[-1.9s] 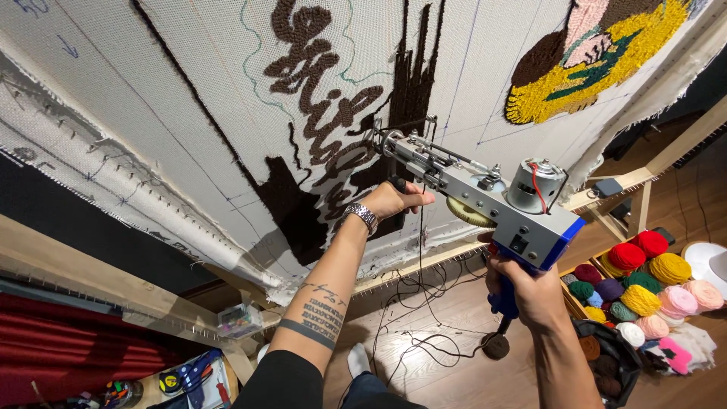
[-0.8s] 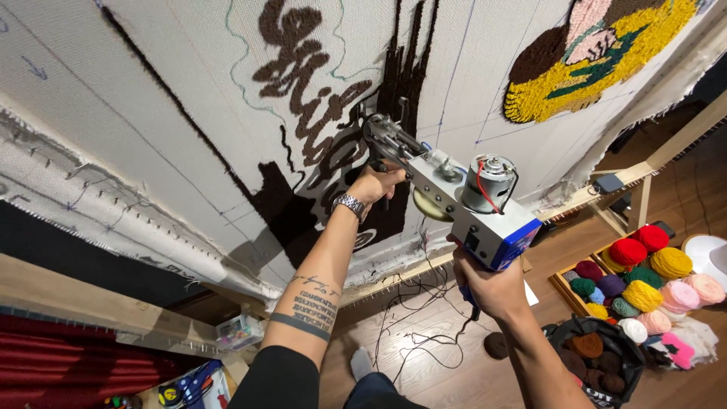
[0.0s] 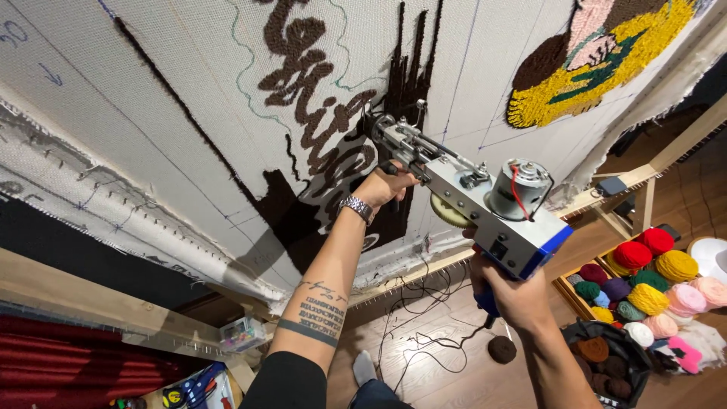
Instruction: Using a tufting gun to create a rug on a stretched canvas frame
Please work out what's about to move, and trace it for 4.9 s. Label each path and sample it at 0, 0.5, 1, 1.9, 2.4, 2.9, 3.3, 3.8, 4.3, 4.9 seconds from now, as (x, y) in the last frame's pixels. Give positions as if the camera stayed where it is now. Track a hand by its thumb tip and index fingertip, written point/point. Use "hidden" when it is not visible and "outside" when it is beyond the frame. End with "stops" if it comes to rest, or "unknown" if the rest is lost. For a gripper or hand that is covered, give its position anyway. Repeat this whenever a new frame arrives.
silver and blue tufting gun: (477, 204) (536, 231) (521, 239) (497, 227) (464, 209) (499, 226) (502, 229) (480, 213) (454, 205) (462, 195)
left hand: (418, 180)/(410, 181) (460, 200)/(461, 208) (451, 223)/(443, 219) (435, 222)/(429, 222) (418, 186)/(415, 182) (437, 208)/(424, 211) (440, 213)/(433, 211) (425, 199)/(417, 193) (401, 185)/(398, 187) (411, 174)/(417, 168)
right hand: (482, 262)/(483, 281) (541, 299)/(540, 288) (525, 305)/(527, 306) (502, 288)/(503, 291) (486, 272)/(489, 271) (506, 281)/(498, 263) (509, 288)/(512, 283) (484, 277)/(490, 297) (460, 257)/(457, 268) (466, 254)/(466, 266)

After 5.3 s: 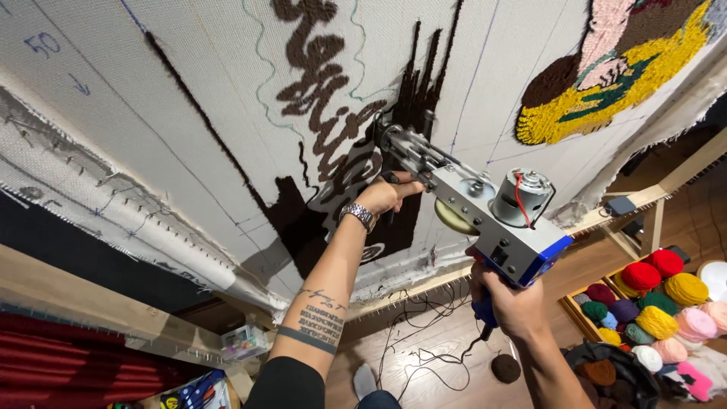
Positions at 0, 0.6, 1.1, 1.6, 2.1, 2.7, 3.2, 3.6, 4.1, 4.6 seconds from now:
silver and blue tufting gun: (478, 211) (534, 240) (578, 255) (545, 257) (530, 250) (517, 242) (472, 225) (473, 220) (478, 216) (489, 220)
left hand: (426, 185)/(426, 185) (457, 211)/(464, 216) (488, 212)/(490, 218) (471, 232)/(469, 237) (459, 232)/(460, 235) (454, 222)/(429, 222) (422, 200)/(412, 198) (415, 201)/(405, 196) (423, 192)/(415, 185) (425, 193)/(423, 186)
right hand: (485, 270)/(482, 260) (539, 307)/(541, 306) (578, 326)/(566, 311) (550, 316)/(540, 299) (538, 312)/(536, 309) (525, 303)/(526, 297) (482, 279)/(478, 280) (476, 278)/(471, 270) (474, 274)/(469, 273) (487, 284)/(483, 284)

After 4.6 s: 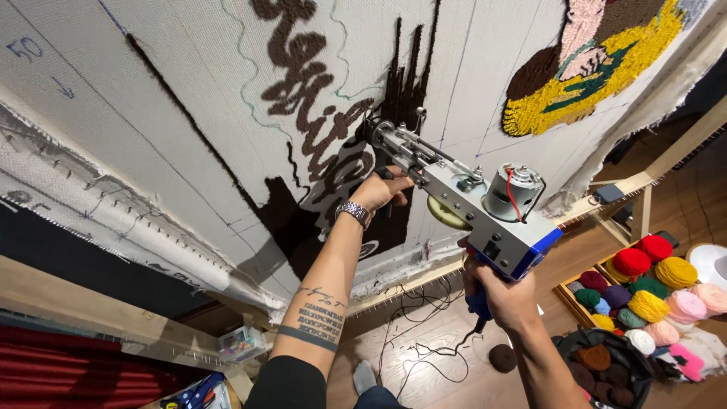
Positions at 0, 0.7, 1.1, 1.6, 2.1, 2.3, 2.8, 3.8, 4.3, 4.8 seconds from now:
silver and blue tufting gun: (473, 207) (555, 241) (527, 241) (510, 234) (501, 227) (487, 216) (455, 209) (467, 200) (495, 218) (537, 240)
left hand: (412, 185)/(410, 178) (469, 206)/(471, 211) (457, 223)/(452, 227) (444, 224)/(439, 225) (440, 218)/(435, 216) (430, 208)/(424, 205) (403, 191)/(400, 188) (418, 178)/(411, 172) (429, 195)/(416, 189) (460, 211)/(446, 220)
right hand: (470, 267)/(466, 267) (556, 308)/(551, 307) (535, 302)/(517, 278) (519, 292)/(513, 284) (507, 284)/(508, 282) (496, 277)/(496, 276) (465, 263)/(465, 279) (463, 258)/(459, 253) (499, 280)/(499, 274) (543, 307)/(535, 291)

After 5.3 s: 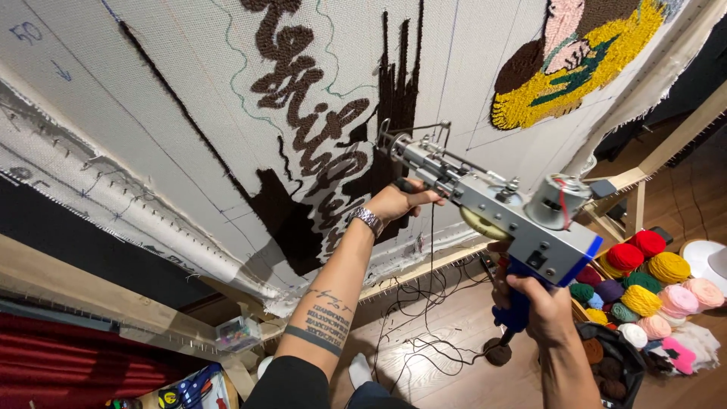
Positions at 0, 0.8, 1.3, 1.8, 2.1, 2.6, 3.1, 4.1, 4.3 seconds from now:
silver and blue tufting gun: (508, 218) (483, 211) (450, 198) (468, 205) (481, 219) (475, 214) (446, 196) (445, 185) (445, 183)
left hand: (437, 195)/(440, 201) (427, 204)/(414, 210) (409, 185)/(401, 190) (410, 193)/(405, 194) (420, 200)/(411, 201) (418, 200)/(412, 194) (401, 182)/(390, 178) (401, 168)/(398, 162) (399, 168)/(396, 162)
right hand: (510, 278)/(505, 266) (490, 268)/(484, 257) (464, 250)/(460, 256) (470, 255)/(465, 264) (491, 270)/(487, 272) (482, 271)/(479, 268) (455, 245)/(453, 258) (441, 233)/(432, 234) (441, 235)/(432, 222)

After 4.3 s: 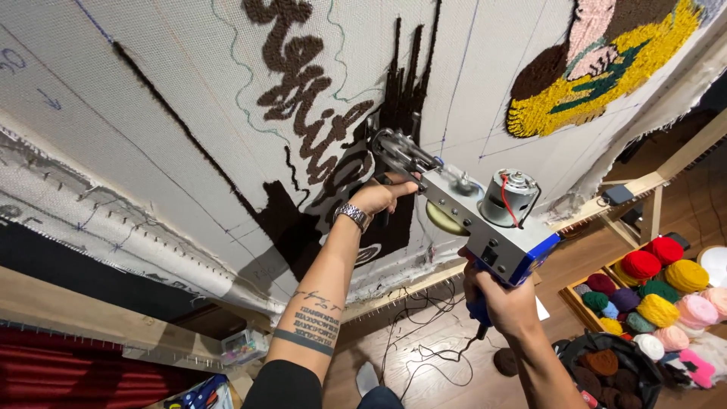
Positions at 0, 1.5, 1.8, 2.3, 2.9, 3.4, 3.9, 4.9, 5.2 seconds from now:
silver and blue tufting gun: (470, 211) (559, 254) (529, 253) (520, 250) (498, 237) (467, 225) (469, 216) (478, 210) (485, 210)
left hand: (417, 190)/(413, 182) (475, 222)/(472, 223) (460, 232)/(461, 239) (454, 235)/(443, 239) (438, 217)/(429, 218) (417, 200)/(410, 199) (414, 195)/(407, 189) (425, 183)/(421, 177) (423, 181)/(421, 174)
right hand: (470, 276)/(460, 261) (565, 332)/(558, 323) (538, 323)/(537, 314) (532, 318)/(526, 310) (505, 307)/(504, 299) (476, 289)/(467, 282) (473, 281)/(461, 264) (481, 269)/(474, 281) (494, 273)/(493, 275)

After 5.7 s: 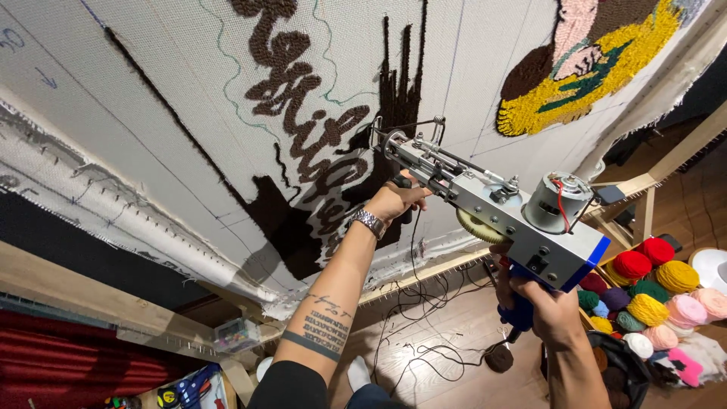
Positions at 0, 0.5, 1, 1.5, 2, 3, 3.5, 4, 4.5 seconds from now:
silver and blue tufting gun: (505, 218) (539, 228) (512, 226) (494, 216) (482, 210) (481, 218) (458, 208) (429, 202) (435, 196)
left hand: (430, 190)/(417, 188) (460, 197)/(433, 210) (437, 207)/(420, 213) (431, 203)/(424, 209) (428, 200)/(423, 198) (426, 201)/(411, 208) (407, 186)/(399, 183) (391, 180)/(386, 178) (395, 167)/(371, 190)
right hand: (514, 281)/(510, 266) (547, 302)/(529, 281) (522, 293)/(517, 287) (505, 281)/(493, 263) (491, 277)/(484, 267) (490, 282)/(479, 255) (470, 278)/(465, 285) (423, 265)/(438, 249) (430, 250)/(441, 229)

